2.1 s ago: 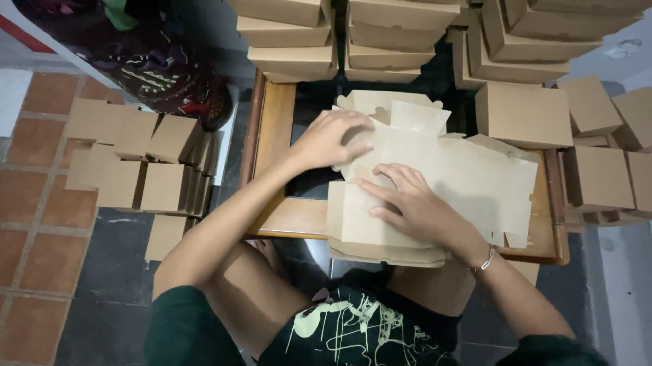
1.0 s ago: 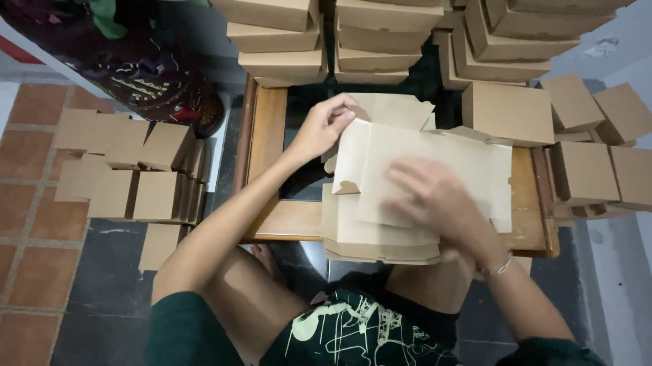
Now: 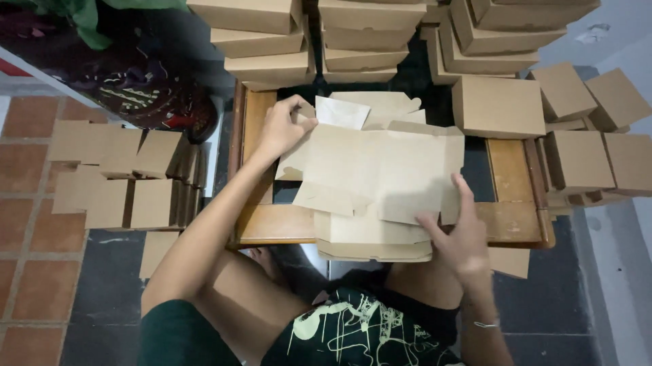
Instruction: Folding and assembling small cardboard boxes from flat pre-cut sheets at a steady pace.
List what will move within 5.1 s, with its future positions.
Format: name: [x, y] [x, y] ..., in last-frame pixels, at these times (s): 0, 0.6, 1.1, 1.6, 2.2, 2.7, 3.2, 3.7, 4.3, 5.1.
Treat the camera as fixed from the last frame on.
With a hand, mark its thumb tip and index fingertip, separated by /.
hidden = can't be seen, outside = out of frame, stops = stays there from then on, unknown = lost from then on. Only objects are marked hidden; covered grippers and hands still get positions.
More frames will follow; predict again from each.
die-cut cardboard box sheet: [375, 165] [386, 159] [407, 157] [407, 156] [423, 138] [386, 150] [385, 152] [385, 150] stops
stack of flat cardboard sheets: [372, 224] [344, 215] [344, 213] [346, 212] [356, 197] [353, 214] stops
left hand: [314, 123]/[312, 112] [318, 113]/[318, 107] [337, 135]/[328, 104] [322, 118]/[319, 95] [305, 123]/[302, 131] [294, 122]/[294, 128] [344, 182]/[332, 176] [329, 177]/[322, 183] [330, 173]/[331, 171] [331, 173]/[326, 157]
right hand: [415, 214]/[456, 173] [449, 200]/[456, 180] [463, 196]/[480, 176] [381, 220]/[385, 182] [418, 181]/[413, 166] [364, 209]/[359, 194] [358, 193]/[365, 193] [366, 168]/[373, 180] [365, 182]/[369, 163] [357, 182]/[363, 156]

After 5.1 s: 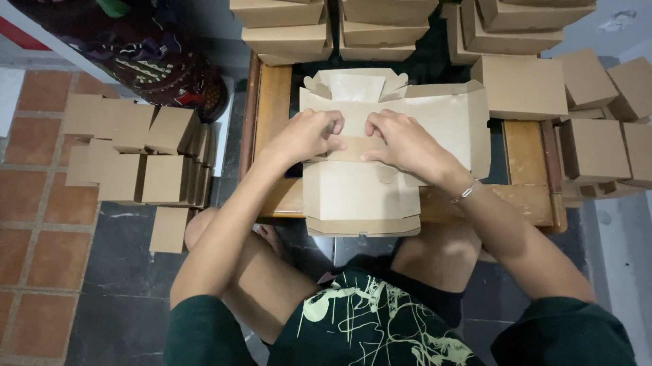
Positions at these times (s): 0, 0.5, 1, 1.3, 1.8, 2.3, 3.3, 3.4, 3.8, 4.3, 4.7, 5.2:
die-cut cardboard box sheet: [393, 124] [391, 123] [390, 125] [392, 125] [393, 125] [392, 123] [392, 125] [392, 127] [392, 127] [378, 122] [364, 124] [364, 126]
left hand: [339, 153]/[333, 137] [336, 145]/[330, 138] [335, 144]/[327, 137] [334, 146]/[327, 138] [336, 149]/[328, 140] [337, 149]/[328, 139] [346, 156]/[343, 146] [345, 158]/[342, 150] [338, 161]/[335, 159] [324, 165]/[316, 157] [322, 166]/[319, 162] [337, 159]/[324, 165]
right hand: [366, 162]/[372, 135] [343, 157]/[352, 134] [329, 159]/[341, 132] [334, 160]/[345, 133] [359, 159]/[368, 134] [372, 160]/[381, 133] [391, 162]/[399, 134] [420, 143]/[436, 118] [470, 134]/[489, 105] [462, 112]/[461, 100] [434, 135]/[438, 114] [364, 187]/[370, 172]

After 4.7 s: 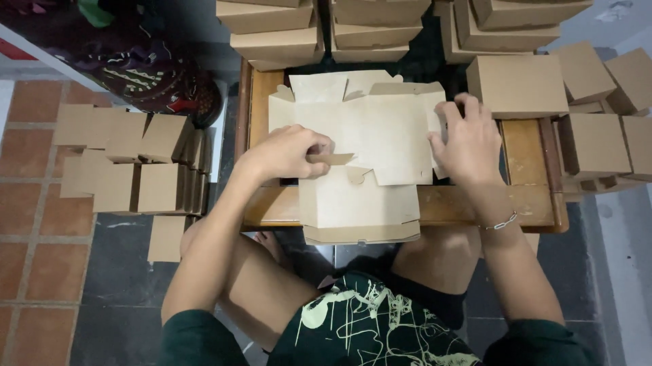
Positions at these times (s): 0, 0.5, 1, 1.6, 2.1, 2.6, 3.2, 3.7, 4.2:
left hand: [318, 170]/[315, 167] [333, 163]/[320, 169] [345, 153]/[321, 173] [342, 174]/[348, 169] [343, 166]/[350, 164] [340, 163]/[347, 164] [337, 154]/[347, 161] [337, 152]/[341, 161] [343, 149]/[343, 158]
right hand: [432, 136]/[436, 114] [361, 191]/[367, 175] [365, 171]/[369, 175] [374, 163]/[382, 165] [379, 170]/[382, 166] [369, 167]/[375, 167] [363, 165]/[370, 163] [349, 165]/[365, 159] [358, 170]/[378, 162]

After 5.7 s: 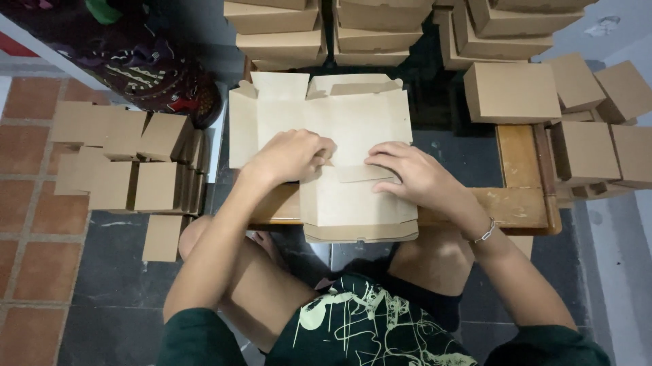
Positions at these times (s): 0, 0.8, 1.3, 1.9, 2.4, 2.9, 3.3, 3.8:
left hand: [320, 162]/[314, 167] [344, 178]/[338, 170] [345, 155]/[338, 169] [340, 154]/[337, 156] [338, 155]/[332, 158] [335, 154]/[331, 159] [333, 149]/[331, 157] [330, 145]/[331, 157]
right hand: [373, 194]/[369, 164] [375, 171]/[372, 165] [383, 155]/[380, 157] [386, 160]/[393, 155] [381, 161]/[389, 159] [373, 163]/[383, 160] [351, 161]/[360, 158] [337, 159]/[343, 155]

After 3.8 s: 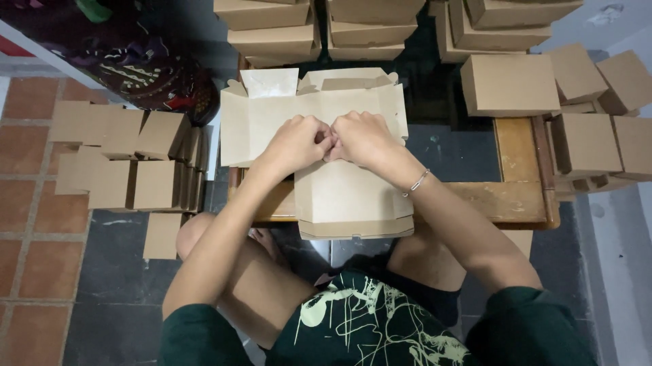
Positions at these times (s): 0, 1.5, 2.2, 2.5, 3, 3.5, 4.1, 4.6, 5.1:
die-cut cardboard box sheet: [313, 118] [313, 112] [316, 118] [293, 121] stops
left hand: [327, 141]/[328, 153] [367, 146]/[357, 140] [360, 150]/[361, 149] [343, 148]/[344, 146] [358, 135]/[353, 144] [357, 156]/[358, 155] stops
right hand: [335, 155]/[341, 151] [371, 155]/[392, 141] [391, 178]/[398, 155] [384, 178]/[381, 159] [369, 171]/[371, 161] [372, 153]/[377, 147] [381, 151]/[389, 145] stops

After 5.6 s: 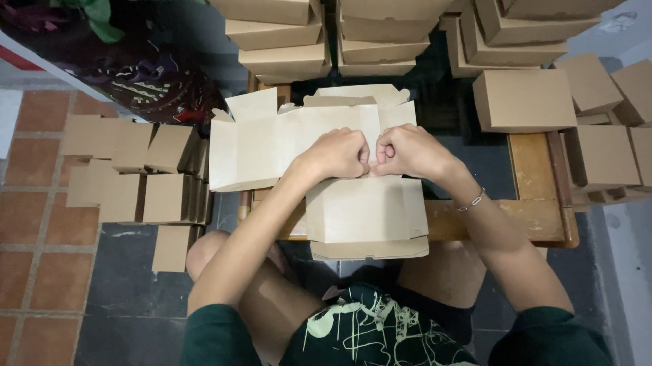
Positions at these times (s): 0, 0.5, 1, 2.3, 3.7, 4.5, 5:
left hand: [361, 170]/[358, 170] [362, 171]/[356, 172] [365, 170]/[355, 171] [367, 166]/[358, 173] [366, 165]/[357, 174] [297, 208]/[296, 177] [283, 189]/[285, 186]
right hand: [378, 177]/[387, 167] [376, 179]/[387, 165] [386, 175]/[393, 164] [383, 176]/[389, 163] [372, 181]/[383, 160] [371, 184]/[380, 156] [372, 153]/[376, 149]

